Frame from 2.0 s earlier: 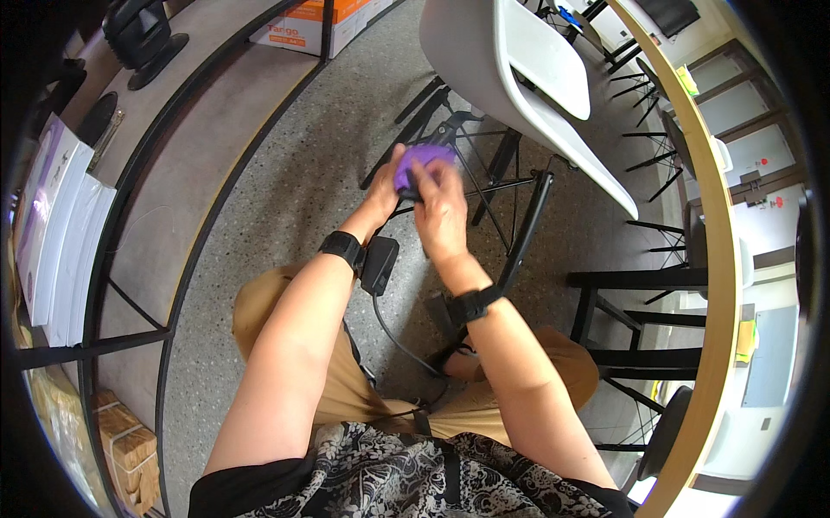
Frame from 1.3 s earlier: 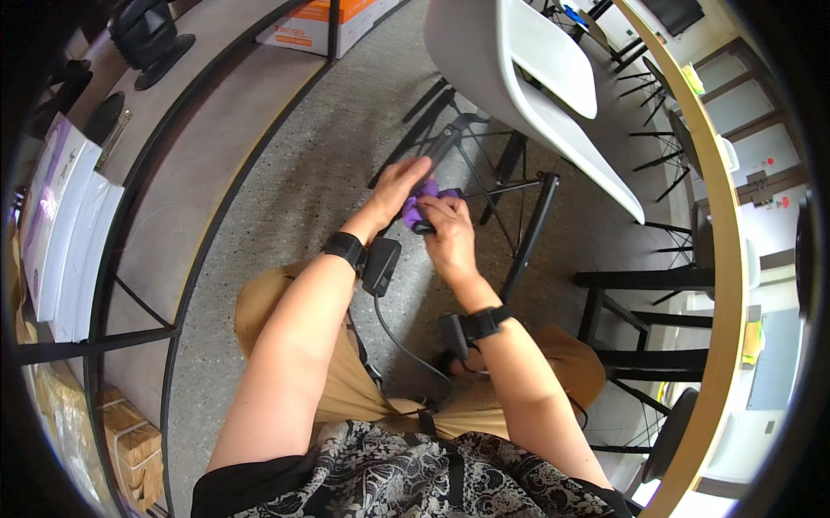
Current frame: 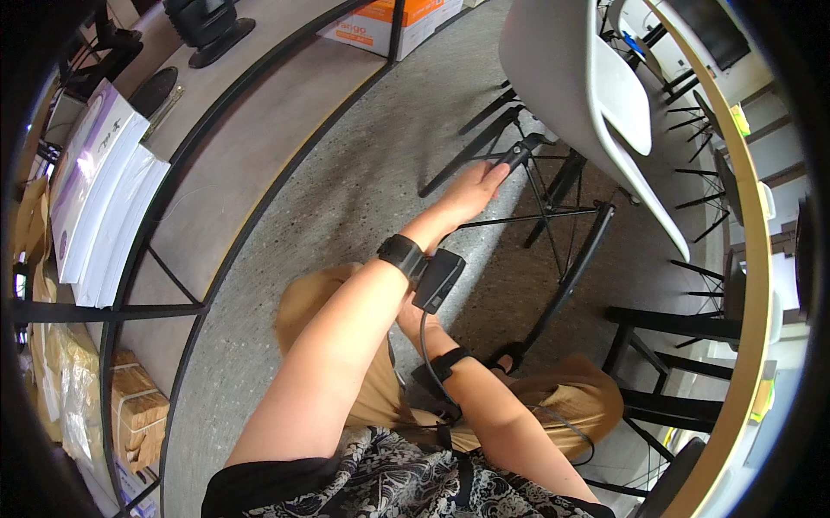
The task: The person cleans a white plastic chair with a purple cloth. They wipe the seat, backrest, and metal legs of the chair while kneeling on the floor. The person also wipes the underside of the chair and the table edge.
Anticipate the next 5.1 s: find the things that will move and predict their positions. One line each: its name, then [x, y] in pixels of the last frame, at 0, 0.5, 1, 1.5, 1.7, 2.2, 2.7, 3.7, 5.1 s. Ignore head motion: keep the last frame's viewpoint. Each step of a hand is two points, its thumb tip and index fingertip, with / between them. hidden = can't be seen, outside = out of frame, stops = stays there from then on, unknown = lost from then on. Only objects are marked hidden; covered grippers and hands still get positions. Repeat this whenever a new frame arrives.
purple cleaning cloth: [464, 233] [477, 218] [416, 306] [395, 300] [419, 275] [450, 264] [480, 191] [593, 243] [571, 253]
white plastic chair with black legs: [586, 136] [584, 130] [589, 153] [585, 149] [579, 148] [577, 141] [583, 149] [570, 140] [550, 154]
left hand: [504, 165]/[498, 187] [503, 157]/[493, 178] [504, 175]/[492, 195] [497, 174]/[490, 197] [493, 173]/[485, 196] [493, 170]/[489, 186] [464, 206]/[457, 187] [461, 218]/[448, 212] [450, 228]/[438, 222]
right hand: [384, 284]/[386, 265] [435, 244]/[430, 225] [414, 307]/[410, 300] [400, 288]/[393, 289] [422, 266]/[413, 267] [461, 264]/[461, 248] [475, 221]/[468, 190] [605, 249]/[617, 237] [565, 253]/[561, 251]

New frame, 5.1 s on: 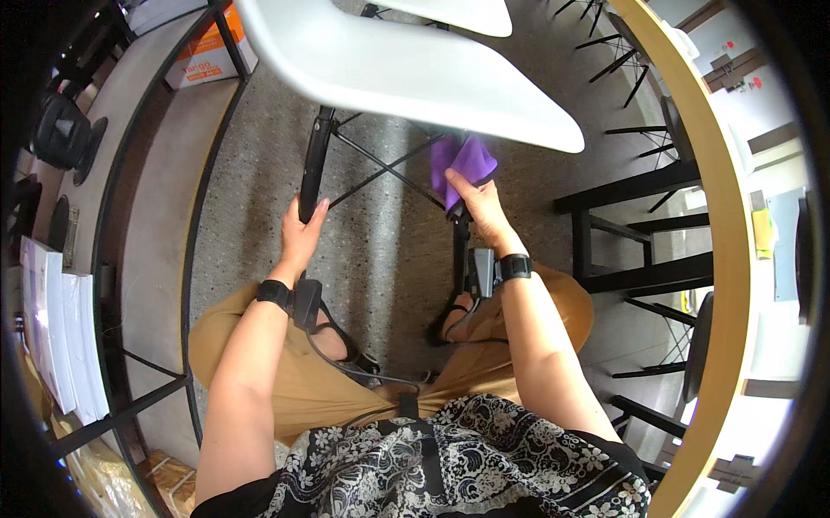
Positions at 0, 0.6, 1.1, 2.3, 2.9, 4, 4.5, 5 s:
purple cleaning cloth: [460, 167] [446, 162] [567, 154] [465, 165] [429, 165] hidden [432, 175] [380, 190]
white plastic chair with black legs: [396, 84] [384, 59] [393, 100] [303, 124] [310, 148] [383, 148] [398, 155] [387, 152]
left hand: [328, 201]/[319, 201] [452, 84]/[447, 86] [419, 166]/[425, 147] [184, 245]/[206, 211] [107, 351]/[199, 335] [425, 253]/[415, 118] [444, 261]/[435, 127] unknown
right hand: [451, 171]/[450, 170] [437, 163]/[445, 153] [566, 137]/[529, 129] [406, 172]/[380, 150] [360, 172]/[339, 154] [380, 165]/[375, 143] [390, 194]/[385, 168] [392, 208]/[381, 188]

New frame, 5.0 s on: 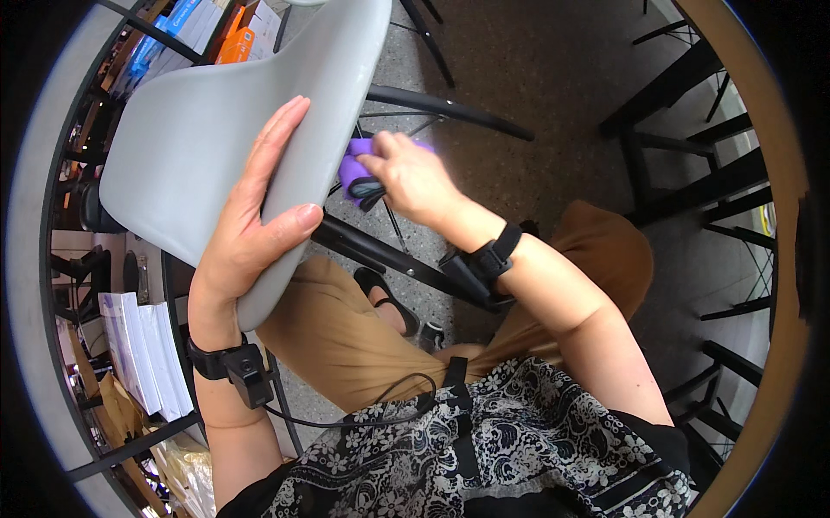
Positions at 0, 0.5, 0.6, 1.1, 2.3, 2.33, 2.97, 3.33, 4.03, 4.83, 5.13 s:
purple cleaning cloth: [364, 167] [434, 129] [431, 129] [402, 145] [356, 233] [359, 236] [458, 283] [440, 249] [414, 246] [423, 247] [455, 229]
white plastic chair with black legs: [269, 153] [264, 154] [263, 154] [259, 160] [246, 180] [241, 183] [222, 181] [220, 177] [227, 168] [234, 172] [234, 171]
scrap of clear plastic film: hidden hidden hidden hidden hidden hidden hidden hidden [389, 237] [406, 243] [406, 245]
right hand: [381, 180]/[366, 165] [449, 146]/[431, 122] [446, 146]/[429, 121] [424, 166]/[403, 136] [377, 255]/[344, 212] [385, 258]/[352, 216] [471, 294]/[460, 273] [426, 259]/[439, 250] [394, 239]/[388, 237] [412, 245]/[406, 235] [405, 251]/[395, 238]

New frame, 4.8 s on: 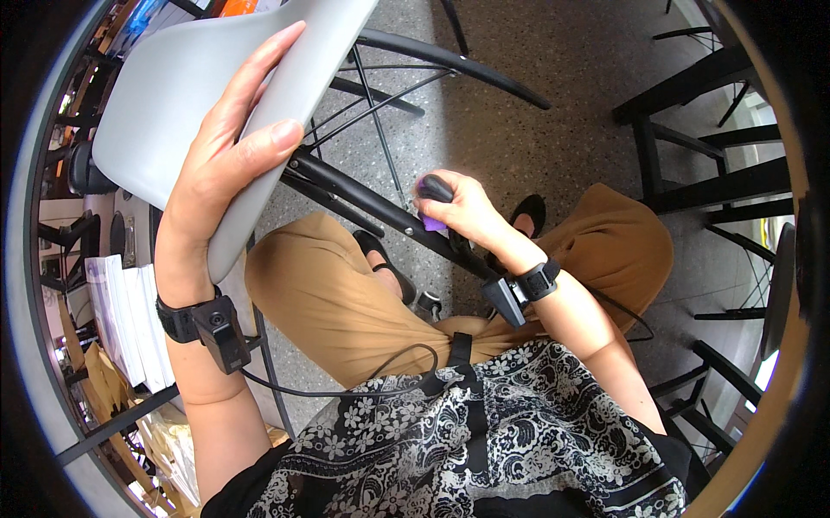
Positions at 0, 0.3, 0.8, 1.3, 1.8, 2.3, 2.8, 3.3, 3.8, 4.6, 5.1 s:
purple cleaning cloth: [432, 208] [468, 192] [435, 217] [439, 218] [434, 214] [432, 211] [464, 186] [445, 156] [425, 198] [453, 180] [419, 164]
white plastic chair with black legs: [236, 98] [237, 97] [238, 101] [233, 99] [238, 95] [236, 96] [237, 93] [242, 100] [239, 100] [235, 105] [245, 69]
scrap of clear plastic film: [414, 203] [414, 206] [413, 209] [412, 207] [411, 207] [406, 205] [402, 195] [397, 184] [391, 171] [418, 132] [377, 117]
left hand: [293, 131]/[300, 33] [297, 132]/[302, 30] [301, 141]/[306, 33] [290, 138]/[292, 31] [298, 139]/[299, 32] [294, 138]/[297, 33] [292, 138]/[292, 33] [309, 138]/[313, 30] [313, 140]/[315, 34] [379, 172]/[399, 106] [363, 132]/[369, 120]
right hand: [420, 205]/[415, 195] [413, 212]/[403, 197] [421, 214]/[421, 214] [422, 207]/[420, 207] [419, 208]/[418, 209] [412, 205]/[414, 207] [409, 209]/[409, 201] [379, 172]/[374, 157] [408, 166]/[407, 168] [454, 129]/[445, 122] [392, 129]/[393, 129]

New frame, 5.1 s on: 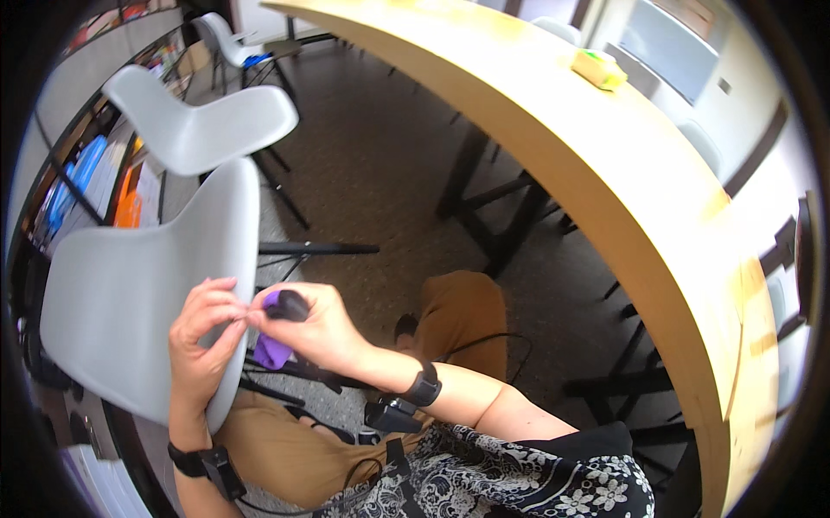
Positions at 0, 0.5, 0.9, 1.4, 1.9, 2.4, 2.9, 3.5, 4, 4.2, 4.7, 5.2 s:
purple cleaning cloth: [275, 332] [276, 331] [269, 332] [278, 326] [315, 297] [260, 294] [275, 321] [281, 319] [336, 298] [312, 247] [300, 267] [278, 290]
white plastic chair with black legs: [175, 298] [179, 306] [179, 308] [183, 307] [179, 315] [178, 309] [183, 307] [189, 305] stops
scrap of clear plastic film: [246, 313] [250, 312] [241, 308] [246, 308] [231, 317] [212, 323] [225, 325] [242, 325] [238, 327] [231, 325] [237, 331] [229, 315]
left hand: [243, 323]/[243, 316] [250, 317]/[250, 315] [237, 312]/[245, 305] [248, 317]/[251, 312] [232, 318]/[238, 323] [216, 324]/[222, 330] [225, 329]/[231, 332] [240, 329]/[247, 330] [239, 329]/[244, 334] [233, 328]/[239, 333] [234, 327]/[241, 326] [208, 319]/[221, 319]
right hand: [254, 318]/[256, 318] [258, 310]/[260, 314] [250, 319]/[250, 312] [258, 311]/[256, 303] [326, 254]/[317, 240] [268, 322]/[255, 299] [293, 341]/[267, 320] [278, 369]/[245, 340] [342, 283]/[338, 279] [303, 262]/[307, 251] [299, 275]/[294, 263] [285, 318]/[271, 291]

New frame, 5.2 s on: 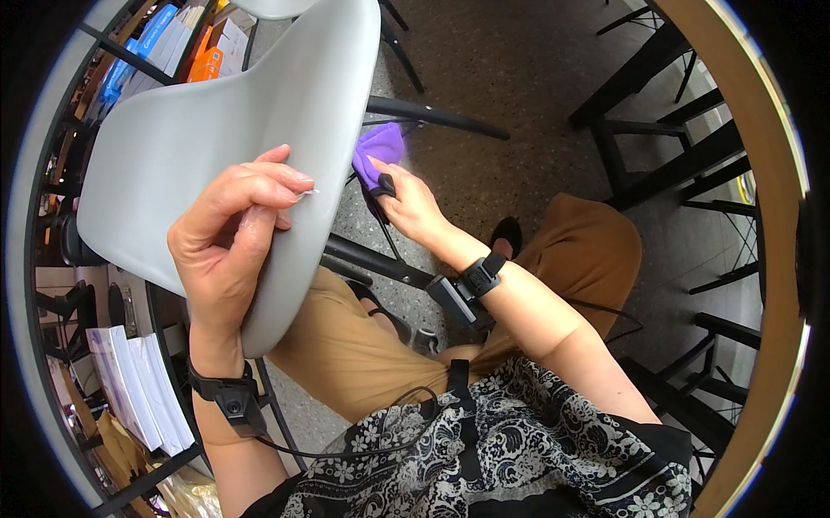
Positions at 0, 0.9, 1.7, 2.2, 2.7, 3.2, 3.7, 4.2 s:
purple cleaning cloth: [377, 155] [364, 207] [417, 251] [405, 262] [400, 252] [361, 93] [444, 107] [460, 113]
white plastic chair with black legs: [249, 171] [240, 177] [227, 181] [219, 172] [239, 158] [252, 146] [236, 150] [271, 128]
scrap of clear plastic film: [307, 193] [300, 185] [324, 188] [297, 193] [284, 190] [276, 201] [248, 205] [280, 222]
left hand: [271, 196]/[293, 198] [269, 196]/[294, 184] [307, 200]/[314, 200] [284, 189]/[290, 181] [279, 190]/[277, 185] [270, 193]/[267, 196] [242, 197]/[239, 203] [281, 209]/[266, 214]
right hand: [380, 191]/[368, 155] [377, 228]/[360, 216] [440, 296]/[415, 250] [418, 268]/[433, 277] [423, 284]/[401, 252] [355, 129]/[358, 92] [442, 132]/[442, 102] [456, 116]/[459, 121]

